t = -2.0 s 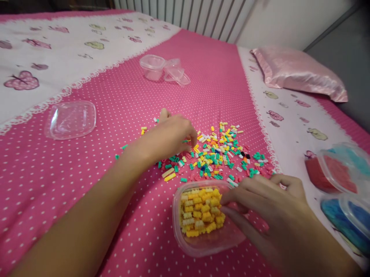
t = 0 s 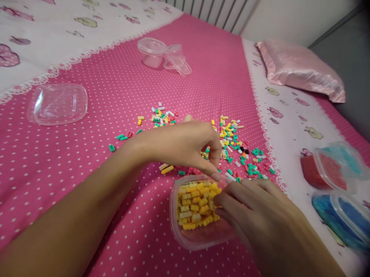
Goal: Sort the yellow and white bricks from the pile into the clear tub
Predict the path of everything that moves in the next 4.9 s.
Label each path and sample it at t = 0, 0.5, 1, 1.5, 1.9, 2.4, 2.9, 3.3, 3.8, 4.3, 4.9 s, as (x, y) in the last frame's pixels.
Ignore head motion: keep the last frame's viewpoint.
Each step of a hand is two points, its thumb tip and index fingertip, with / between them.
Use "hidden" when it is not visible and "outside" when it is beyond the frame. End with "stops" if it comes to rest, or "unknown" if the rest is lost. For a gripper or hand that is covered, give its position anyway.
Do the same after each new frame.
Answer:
left hand: (219, 179)/(211, 176) (216, 175)/(211, 173) (215, 174)/(208, 171) (214, 174)/(208, 171) (213, 171)/(208, 170) (212, 157)/(205, 157) (167, 121)/(171, 121) (169, 125)/(170, 128) (183, 129)/(181, 132) (211, 138)/(211, 126) (213, 131)/(207, 121)
right hand: (226, 201)/(216, 207) (220, 200)/(217, 217) (223, 202)/(221, 224) (219, 202)/(221, 227) (219, 202)/(217, 223) (224, 203)/(222, 222) (220, 199)/(214, 211) (233, 144)/(228, 133) (222, 146)/(219, 134) (234, 148)/(223, 142) (222, 202)/(213, 220)

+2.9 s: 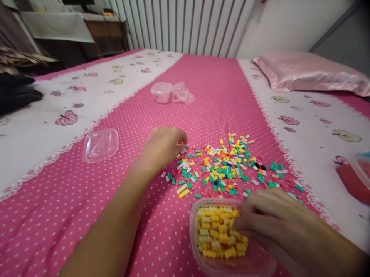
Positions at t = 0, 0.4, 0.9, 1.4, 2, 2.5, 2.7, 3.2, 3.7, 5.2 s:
left hand: (181, 146)/(184, 145) (183, 150)/(184, 152) (196, 151)/(195, 154) (222, 160)/(221, 147) (222, 154)/(215, 145) (223, 161)/(222, 152) (222, 161)/(223, 152) (218, 163)/(222, 153) (208, 149)/(212, 147) (232, 164)/(236, 165)
right hand: (241, 221)/(238, 235) (246, 161)/(241, 150) (237, 164)/(232, 152) (246, 168)/(234, 163) (238, 225)/(235, 245) (241, 250)/(243, 265) (236, 249)/(237, 265) (236, 248)/(241, 261) (230, 241)/(240, 257) (249, 174)/(245, 168)

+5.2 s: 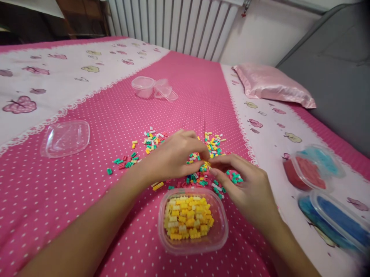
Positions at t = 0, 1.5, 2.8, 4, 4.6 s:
left hand: (201, 160)/(205, 161) (182, 154)/(184, 151) (191, 167)/(186, 164) (200, 187)/(201, 187) (195, 176)/(201, 174)
right hand: (213, 168)/(210, 164) (210, 223)/(213, 242) (208, 180)/(204, 185) (211, 201)/(211, 208) (210, 225)/(212, 230)

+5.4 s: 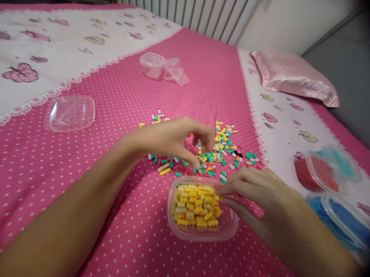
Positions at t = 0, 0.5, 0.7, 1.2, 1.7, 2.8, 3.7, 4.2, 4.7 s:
pale yellow brick: hidden hidden hidden hidden (193, 151) (214, 173) (217, 184) (216, 212) (216, 212)
left hand: (206, 177)/(213, 160) (148, 116)/(154, 116) (144, 110)/(151, 111) (145, 133)/(150, 131) (192, 152)/(189, 151) (217, 181)/(226, 173) (220, 186)/(229, 167) (215, 184)/(226, 165) (219, 191)/(233, 168)
right hand: (223, 191)/(218, 195) (227, 204)/(215, 215) (220, 188)/(208, 187) (222, 158)/(216, 152) (218, 165)/(213, 153) (231, 186)/(220, 192) (224, 185)/(222, 189) (212, 185)/(211, 171) (221, 184)/(212, 179)

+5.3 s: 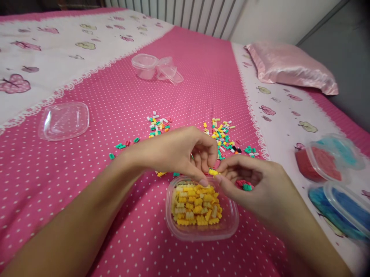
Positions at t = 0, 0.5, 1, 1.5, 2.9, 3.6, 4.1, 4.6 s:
small yellow brick: (213, 172) (212, 166) (213, 166) (210, 167) (209, 170) (209, 169) (213, 161) (219, 159)
left hand: (212, 190)/(211, 173) (212, 176)/(208, 175) (215, 176)/(210, 177) (210, 176)/(206, 179) (202, 170)/(196, 174) (207, 170)/(196, 173) (209, 162)/(199, 168) (218, 163)/(210, 167)
right hand: (219, 179)/(217, 178) (218, 172)/(217, 164) (221, 166)/(215, 164) (221, 170)/(217, 170) (220, 174)/(215, 175) (220, 173)/(216, 176) (222, 167)/(220, 168) (228, 164)/(227, 167)

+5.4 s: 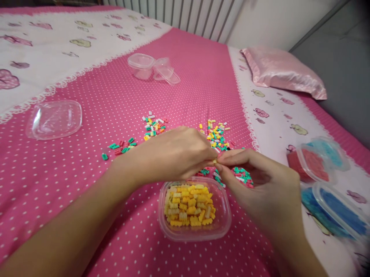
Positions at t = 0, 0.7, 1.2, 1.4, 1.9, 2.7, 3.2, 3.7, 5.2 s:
small yellow brick: (214, 162) (195, 147) hidden hidden hidden (195, 176) hidden hidden hidden
small cream brick: hidden (201, 181) (178, 192) (175, 196) (174, 195) hidden hidden hidden hidden
left hand: (209, 162)/(198, 168) (195, 155)/(190, 154) (193, 150)/(186, 153) (190, 148)/(183, 153) (190, 149)/(184, 153) (192, 181)/(187, 179) (186, 169)/(185, 163) (183, 161)/(185, 156) (142, 140)/(147, 136)
right hand: (220, 166)/(220, 169) (210, 183)/(206, 185) (190, 193)/(185, 206) (188, 192)/(184, 204) (188, 196)/(182, 207) (206, 179)/(199, 174) (198, 191)/(193, 195) (194, 194)/(188, 193) (198, 187)/(196, 180)

